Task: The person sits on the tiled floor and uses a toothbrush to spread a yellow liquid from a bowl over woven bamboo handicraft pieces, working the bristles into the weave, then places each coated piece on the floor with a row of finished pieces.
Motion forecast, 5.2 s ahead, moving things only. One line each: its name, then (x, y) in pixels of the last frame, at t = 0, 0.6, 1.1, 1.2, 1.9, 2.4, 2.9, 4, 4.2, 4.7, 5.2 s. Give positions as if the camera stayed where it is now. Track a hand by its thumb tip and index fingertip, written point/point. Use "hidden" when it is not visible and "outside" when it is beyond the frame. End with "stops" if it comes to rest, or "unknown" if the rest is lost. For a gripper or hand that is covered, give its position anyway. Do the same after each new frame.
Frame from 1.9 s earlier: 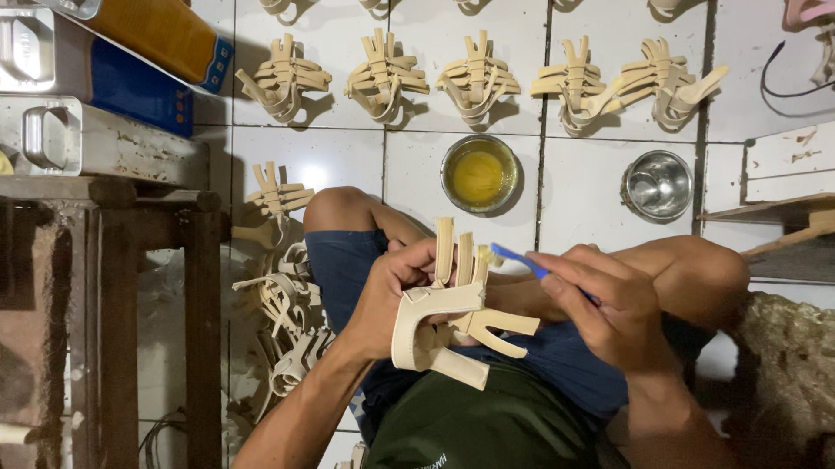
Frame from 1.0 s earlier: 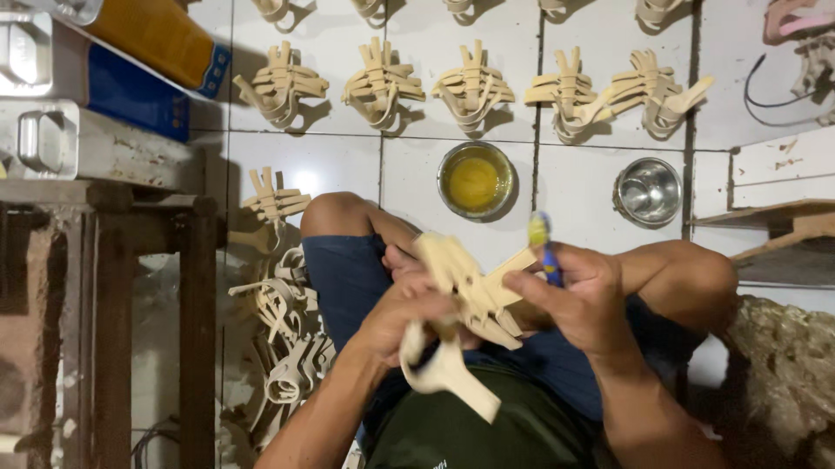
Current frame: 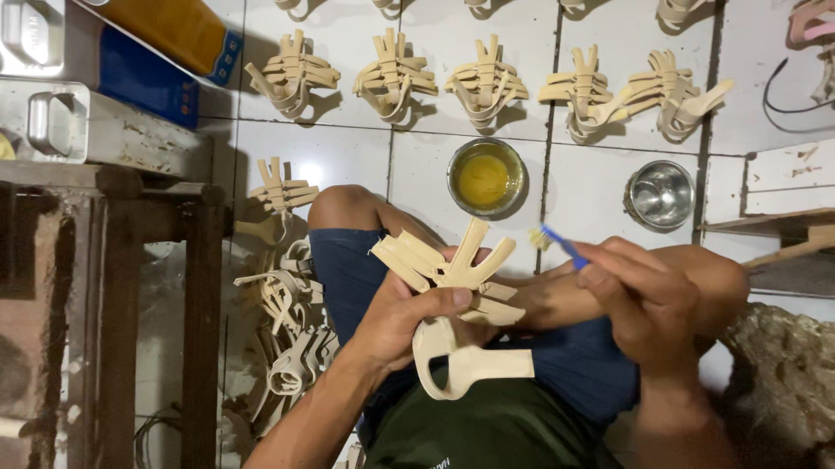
blue toothbrush: (574, 254) (542, 206) (522, 199) (582, 204) (555, 251) (605, 219) (574, 245) (566, 242) (557, 228) (540, 269) (552, 261)
beige woven strap piece: (457, 294) (443, 293) (421, 277) (416, 267) (465, 268) (440, 257) (436, 256) (430, 255) (433, 253) (394, 255) (399, 255)
left hand: (467, 296)/(483, 254) (446, 291)/(457, 260) (438, 278)/(448, 246) (424, 262)/(434, 234) (453, 242)/(474, 231) (435, 240)/(449, 225) (453, 238)/(464, 232) (447, 236)/(474, 230) (445, 236)/(480, 244) (466, 258)/(451, 251) (468, 264)/(429, 202)
right hand: (586, 267)/(575, 241) (549, 220)/(544, 199) (539, 209)/(536, 200) (590, 211)/(585, 198) (573, 261)/(573, 234) (604, 241)/(605, 214) (588, 265)/(582, 239) (576, 264)/(571, 237) (576, 255)/(569, 233) (563, 288)/(552, 266) (573, 279)/(561, 255)

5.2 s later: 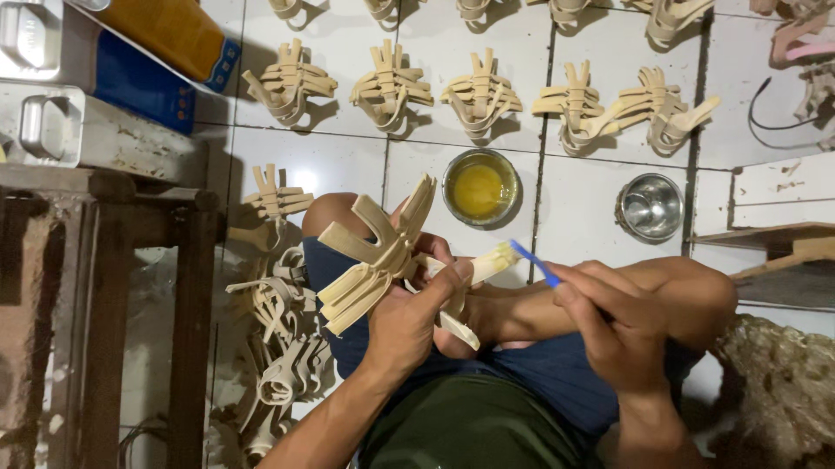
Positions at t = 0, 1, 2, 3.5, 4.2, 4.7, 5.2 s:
blue toothbrush: (545, 271) (465, 298) outside (575, 213) (464, 238) (592, 247) (624, 253)
beige woven strap piece: (394, 263) (432, 220) outside outside stops
beige woven strap piece: (275, 202) (275, 202) (275, 202) (260, 158) (408, 169) (541, 165) (588, 151)
left hand: (462, 272)/(424, 210) (441, 214)/(464, 226) (396, 198)/(385, 213) (270, 180)/(271, 172) (348, 239)/(346, 212) (544, 248)/(550, 213) (591, 225)/(624, 199)
right hand: (566, 289)/(554, 264) (468, 302)/(459, 269) outside (546, 210)/(537, 208) (431, 237)/(443, 229) (556, 234)/(538, 221) (609, 234)/(622, 208)

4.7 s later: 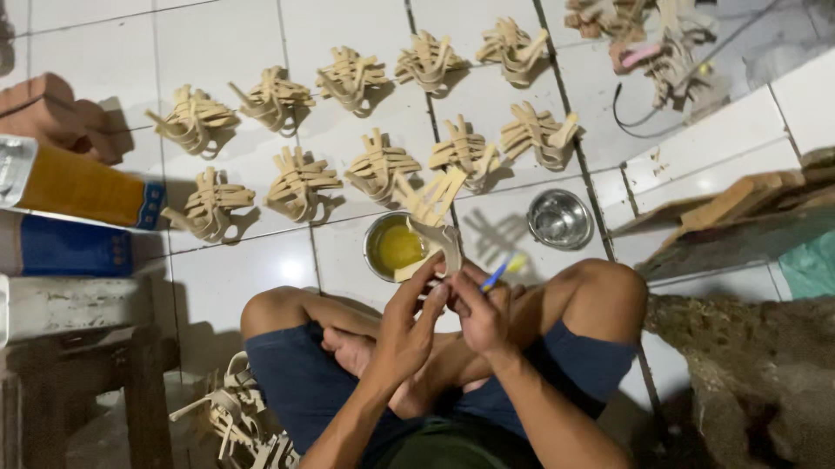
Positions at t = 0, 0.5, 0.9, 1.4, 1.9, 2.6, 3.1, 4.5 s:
blue toothbrush: (497, 275) (524, 272) (521, 246) (571, 101) (549, 97) (489, 241) (462, 248) (426, 258)
beige woven strap piece: (433, 216) (462, 197) (477, 172) (543, 99) (535, 107) (540, 133) stops
beige woven strap piece: (228, 414) (228, 414) (228, 414) (228, 414) (228, 414) (228, 414) (228, 414) (385, 330)
left hand: (444, 292)/(442, 259) (482, 258)/(497, 229) (449, 291)/(457, 260) (432, 337)/(428, 336) (434, 341)/(427, 342) (365, 343)/(377, 364) (164, 441)/(164, 430) (352, 348)/(361, 333)
right hand: (462, 273)/(444, 265) (509, 259)/(507, 234) (510, 239)/(509, 222) (548, 101)/(561, 94) (528, 102)/(540, 95) (469, 238)/(463, 229) (441, 258)/(440, 257) (402, 281)/(392, 285)

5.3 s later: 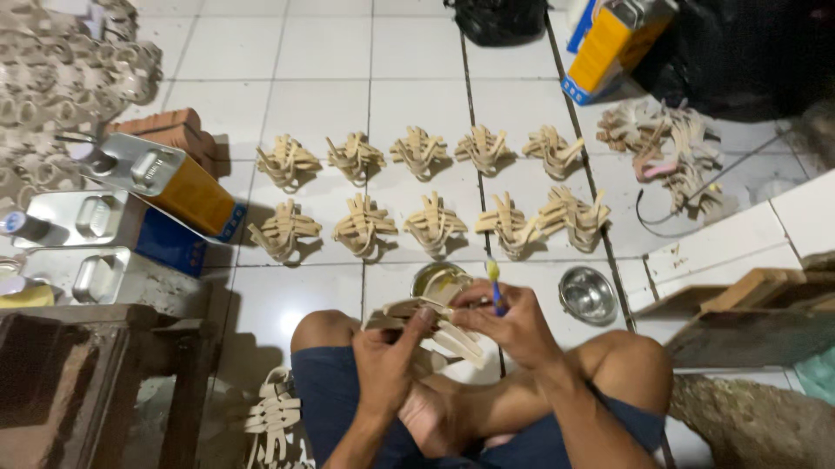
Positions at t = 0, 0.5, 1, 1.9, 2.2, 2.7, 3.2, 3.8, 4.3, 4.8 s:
blue toothbrush: (497, 292) (510, 278) (515, 279) (523, 301) (522, 287) (529, 281) (519, 290) (544, 276) (539, 289) (516, 301)
beige woven strap piece: (433, 323) (447, 311) (453, 303) (453, 320) (461, 332) (469, 336) (459, 344) (425, 321) (450, 330) (457, 416)
left hand: (425, 314)/(429, 308) (443, 309)/(441, 292) (441, 295)/(446, 290) (446, 312)/(446, 309) (450, 323)/(455, 324) (457, 335)/(456, 320) (451, 346)/(439, 333) (408, 343)/(404, 321) (413, 329)/(414, 311) (437, 351)/(445, 342)
right hand: (464, 309)/(462, 300) (471, 298)/(467, 297) (467, 299)/(464, 298) (483, 316)/(481, 316) (482, 314)/(477, 304) (485, 303)/(480, 301) (475, 313)/(470, 312) (507, 290)/(489, 286) (492, 311)/(489, 304) (480, 315)/(468, 319)

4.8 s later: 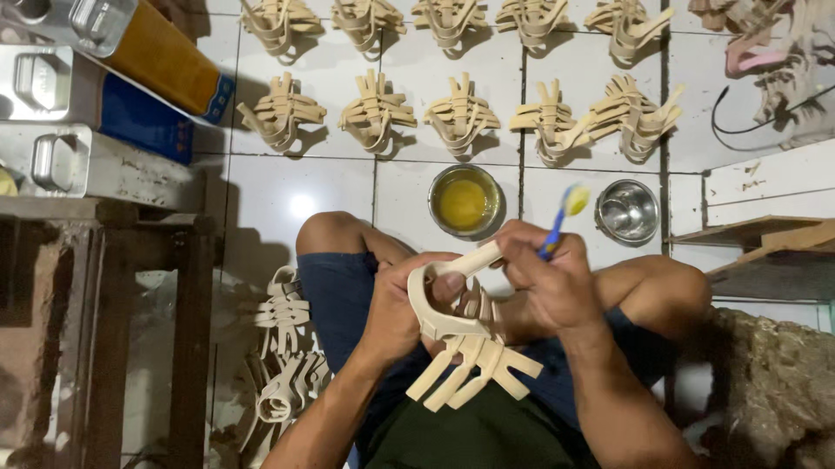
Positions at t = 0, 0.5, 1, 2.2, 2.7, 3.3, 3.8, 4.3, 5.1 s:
blue toothbrush: (557, 228) (519, 267) (505, 258) (553, 241) (522, 247) (538, 250) (507, 262) (542, 263) (544, 269)
beige woven strap piece: (467, 332) (472, 337) (465, 328) (448, 303) (449, 316) (471, 308) (472, 323) (460, 332) (445, 325)
left hand: (457, 279)/(466, 268) (478, 276)/(475, 277) (445, 256)/(458, 254) (432, 247)/(447, 239) (451, 257)/(466, 243) (472, 314)/(473, 287) (472, 347)/(491, 323) (462, 354)/(490, 310) (453, 353)/(481, 299)
right hand: (511, 240)/(495, 244) (479, 292)/(484, 259) (520, 278)/(509, 249) (571, 257)/(564, 240) (534, 263)/(527, 238) (520, 280)/(510, 266) (497, 290)/(494, 279) (551, 281)/(534, 253) (561, 270)/(545, 253)

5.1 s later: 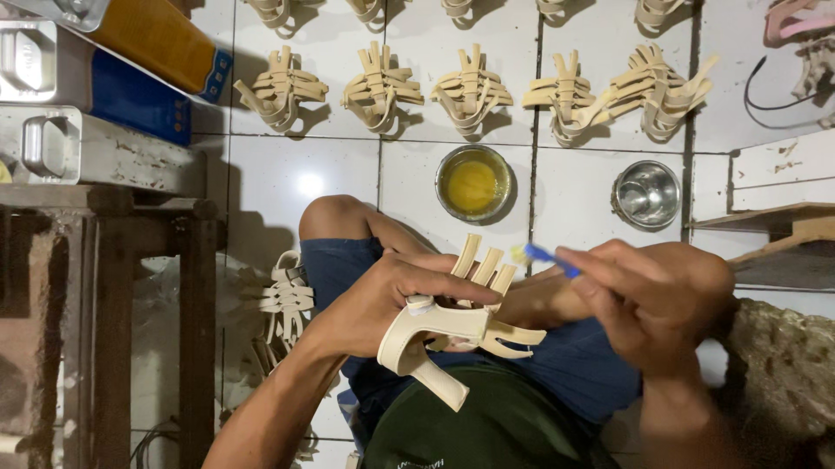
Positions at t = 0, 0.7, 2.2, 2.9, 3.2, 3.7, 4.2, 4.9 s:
blue toothbrush: (561, 264) (560, 262) (556, 232) (574, 234) (564, 251) (567, 247) (554, 266) (561, 256)
beige woven strap piece: (457, 323) (457, 302) (462, 308) (458, 309) (456, 310) (440, 282) (445, 279) (432, 263)
left hand: (464, 351)/(494, 297) (470, 338)/(491, 274) (480, 303)/(490, 264) (471, 304)/(481, 259) (467, 303)/(483, 261) (441, 266)/(461, 252) (439, 257)/(468, 251) (443, 250)/(466, 227)
right hand: (580, 266)/(563, 247) (580, 271)/(566, 249) (560, 266)/(549, 231) (581, 253)/(566, 233) (576, 267)/(560, 243) (584, 267)/(572, 241) (559, 271)/(554, 244) (574, 276)/(564, 252)

